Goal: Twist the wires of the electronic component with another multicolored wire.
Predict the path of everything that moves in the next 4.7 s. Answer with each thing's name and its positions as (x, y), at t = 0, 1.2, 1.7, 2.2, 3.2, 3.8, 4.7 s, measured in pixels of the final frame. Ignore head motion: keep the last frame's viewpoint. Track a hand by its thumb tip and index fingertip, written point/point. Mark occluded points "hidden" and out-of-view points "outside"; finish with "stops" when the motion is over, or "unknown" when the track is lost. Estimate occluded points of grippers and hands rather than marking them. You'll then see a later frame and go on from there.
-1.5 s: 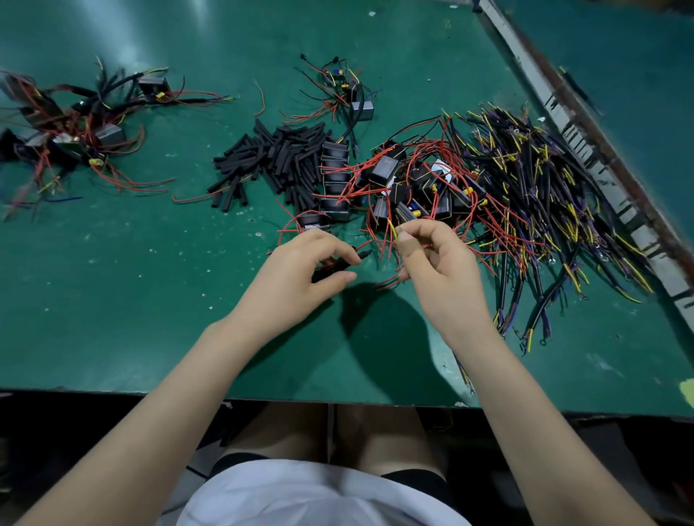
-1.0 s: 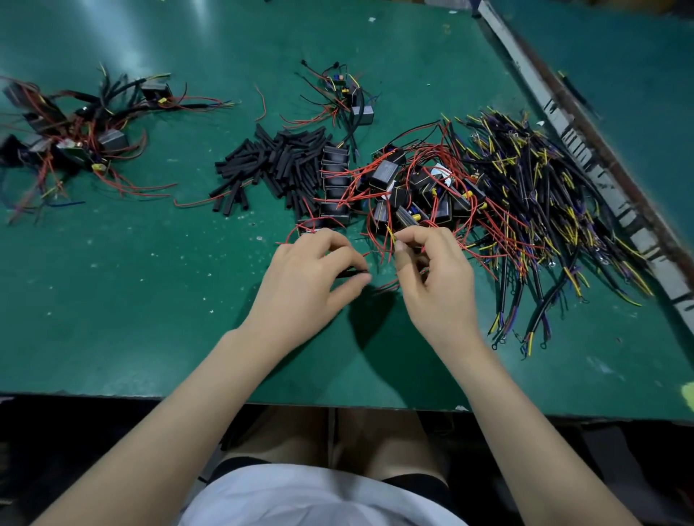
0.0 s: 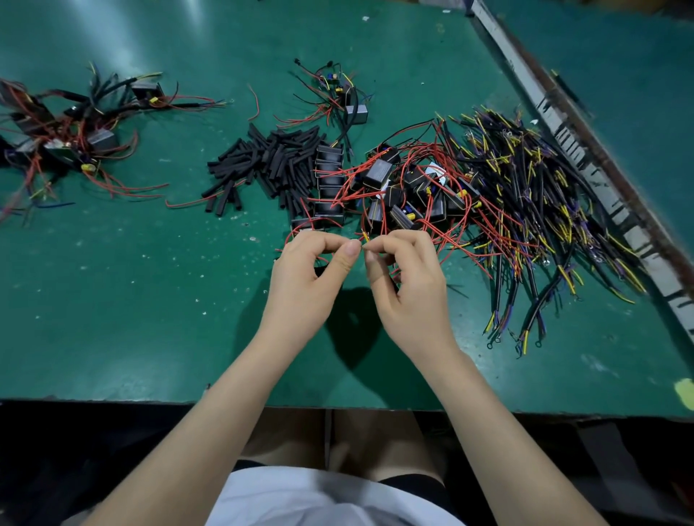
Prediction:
black-sleeved cable with yellow and purple wires: (390, 271) (392, 269) (429, 347) (432, 353) (389, 269) (384, 265) (379, 256)
left hand: (357, 241)/(362, 248) (354, 246)/(357, 242) (355, 251)/(361, 245) (351, 246)/(355, 247) (346, 246)/(353, 241) (349, 245)/(351, 228) (354, 240)/(361, 237)
right hand: (373, 255)/(369, 248) (363, 247)/(362, 250) (361, 248)/(356, 254) (360, 249)/(359, 247) (367, 247)/(364, 246) (364, 243)/(362, 237) (369, 239)/(363, 234)

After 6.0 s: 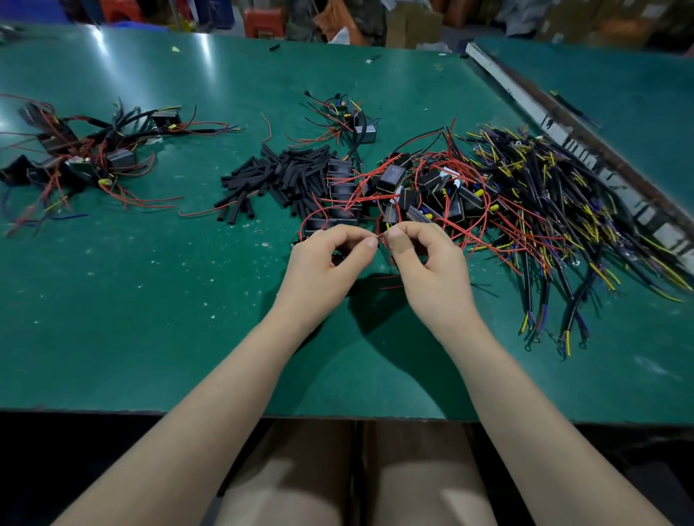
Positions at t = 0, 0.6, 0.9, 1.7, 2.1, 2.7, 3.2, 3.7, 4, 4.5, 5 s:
black electronic component with red wires: (334, 252) (330, 254) (331, 253) (334, 256) (330, 257) (333, 256) (335, 253) (339, 212) (299, 237) (289, 230) (334, 232)
black-sleeved cable with yellow and purple wires: (393, 252) (389, 249) (389, 251) (394, 251) (393, 266) (401, 257) (406, 253) (390, 213) (409, 234) (401, 231) (449, 312)
left hand: (375, 240)/(382, 239) (370, 231)/(380, 249) (368, 242)/(377, 244) (373, 252)/(369, 241) (360, 262)/(365, 251) (366, 248)/(366, 246) (364, 243)/(366, 246) (364, 206)/(363, 212) (370, 220)/(371, 222) (360, 211)/(363, 213) (363, 215)/(362, 219)
right hand: (392, 230)/(384, 236) (383, 241)/(380, 240) (391, 241)/(383, 241) (388, 244)/(382, 242) (377, 258)/(376, 250) (386, 247)/(382, 244) (390, 239)/(385, 237) (377, 199)/(372, 198) (390, 211)/(385, 208) (379, 212)/(374, 206) (379, 214)/(374, 214)

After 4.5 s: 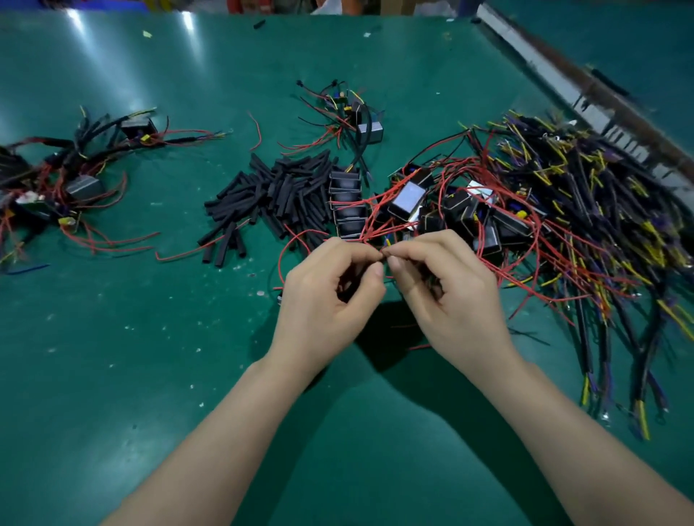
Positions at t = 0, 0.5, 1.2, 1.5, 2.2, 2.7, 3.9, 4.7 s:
black electronic component with red wires: (288, 289) (344, 286) (331, 284) (335, 283) (334, 282) (335, 282) (274, 309) (343, 315)
black-sleeved cable with yellow and purple wires: (427, 280) (492, 384) (476, 367) (427, 281) (426, 279) (427, 287) (382, 260) (376, 261)
left hand: (375, 261)/(379, 259) (379, 263)/(378, 266) (369, 267)/(373, 263) (376, 267)/(380, 264) (377, 263)/(384, 256) (368, 265)/(370, 266) (373, 265)/(364, 265) (360, 257)/(367, 265)
right hand: (399, 257)/(392, 248) (399, 262)/(392, 258) (399, 261)/(389, 260) (397, 262)/(387, 252) (395, 264)/(384, 258) (392, 267)/(380, 255) (410, 275)/(398, 274) (380, 271)/(374, 264)

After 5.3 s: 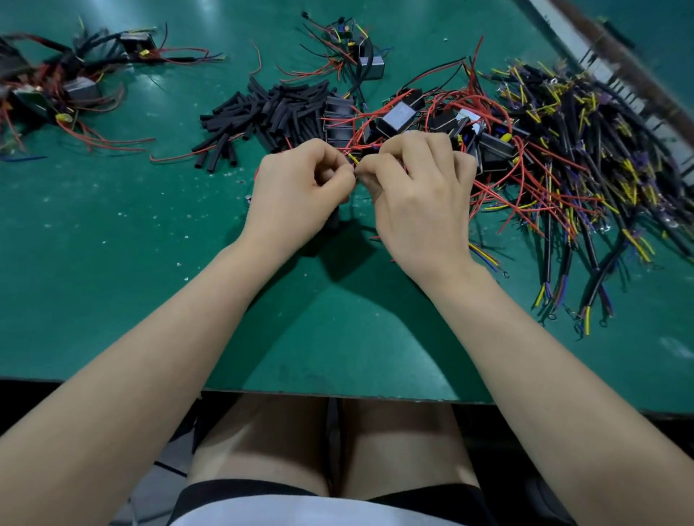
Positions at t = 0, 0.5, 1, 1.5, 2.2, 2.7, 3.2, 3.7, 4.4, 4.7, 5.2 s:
black electronic component with red wires: (325, 217) (325, 224) (323, 227) (322, 222) (336, 217) (337, 205) (334, 208) (332, 214) stops
black-sleeved cable with yellow and purple wires: (473, 247) (474, 228) (473, 247) (391, 186) (390, 199) (389, 197) (404, 217) (410, 244) (421, 248) (422, 250) (424, 255)
left hand: (344, 168)/(348, 174) (344, 179)/(351, 188) (352, 184)/(355, 192) (357, 169)/(358, 176) (366, 174)/(367, 181) (371, 169)/(374, 163) (369, 167)/(374, 151) (363, 170)/(364, 169) (362, 169)/(370, 166) (362, 172)/(368, 176) (366, 178)/(370, 180)
right hand: (376, 167)/(370, 168) (379, 173)/(372, 175) (370, 181)/(375, 181) (365, 176)/(367, 171) (377, 159)/(375, 166) (378, 150)/(377, 148) (377, 155)/(369, 140) (374, 166)/(367, 150) (384, 160)/(378, 164) (380, 168)/(377, 171) (380, 175)/(378, 181)

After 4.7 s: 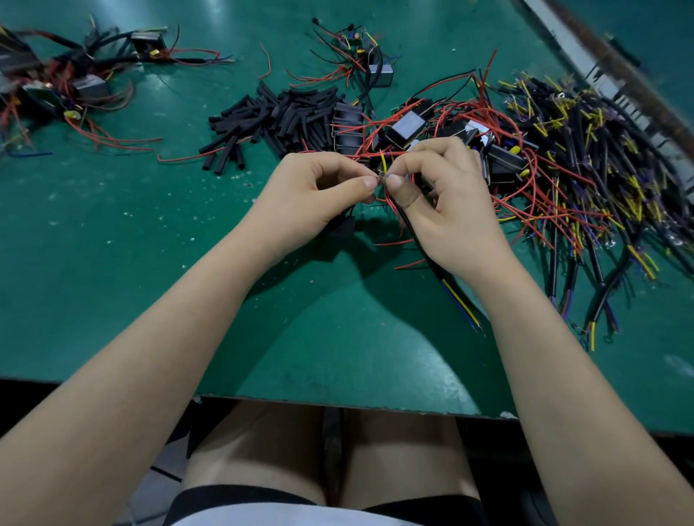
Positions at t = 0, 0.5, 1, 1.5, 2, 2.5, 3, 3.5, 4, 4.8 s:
black electronic component with red wires: (340, 223) (339, 225) (337, 227) (332, 202) (330, 197) (326, 201) (271, 178) (270, 187) (254, 209) (328, 187)
black-sleeved cable with yellow and purple wires: (429, 260) (431, 265) (422, 267) (427, 272) (425, 268) (453, 284) (458, 296) (452, 292) (393, 214) (386, 179)
left hand: (372, 180)/(379, 184) (376, 187)/(381, 189) (369, 181)/(376, 182) (365, 191)/(366, 195) (366, 190)/(368, 191) (365, 196)/(366, 198) (362, 217)/(351, 220) (361, 206)/(358, 209) (360, 193)/(350, 201) (371, 176)/(378, 180)
right hand: (391, 177)/(387, 179) (389, 184)/(387, 189) (387, 187)/(383, 192) (385, 196)/(381, 197) (385, 193)/(382, 190) (381, 204)/(380, 203) (377, 208)/(374, 206) (371, 217)/(376, 209) (376, 212)/(378, 208) (386, 180)/(383, 180)

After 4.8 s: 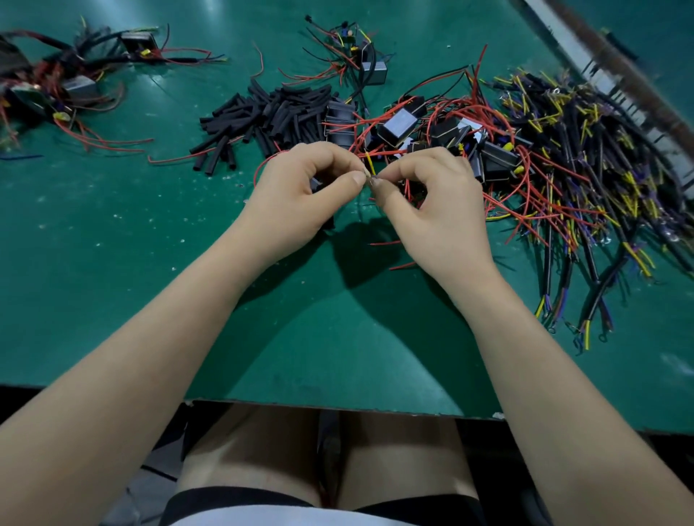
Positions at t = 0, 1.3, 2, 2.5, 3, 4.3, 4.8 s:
black electronic component with red wires: (317, 187) (258, 199) (258, 197) (255, 198) (314, 187) (259, 196) (335, 200)
black-sleeved cable with yellow and purple wires: (375, 178) (443, 268) (456, 290) (446, 282) (438, 266) (387, 212) (425, 270)
left hand: (360, 174)/(366, 178) (361, 183)/(365, 185) (367, 192)/(370, 197) (359, 187)/(365, 193) (361, 174)/(369, 172) (366, 189)/(372, 195) (374, 189)/(370, 181)
right hand: (375, 178)/(373, 178) (376, 175)/(373, 183) (373, 202)/(380, 205) (375, 190)/(375, 195) (386, 178)/(386, 175) (379, 190)/(378, 190) (384, 191)/(377, 200)

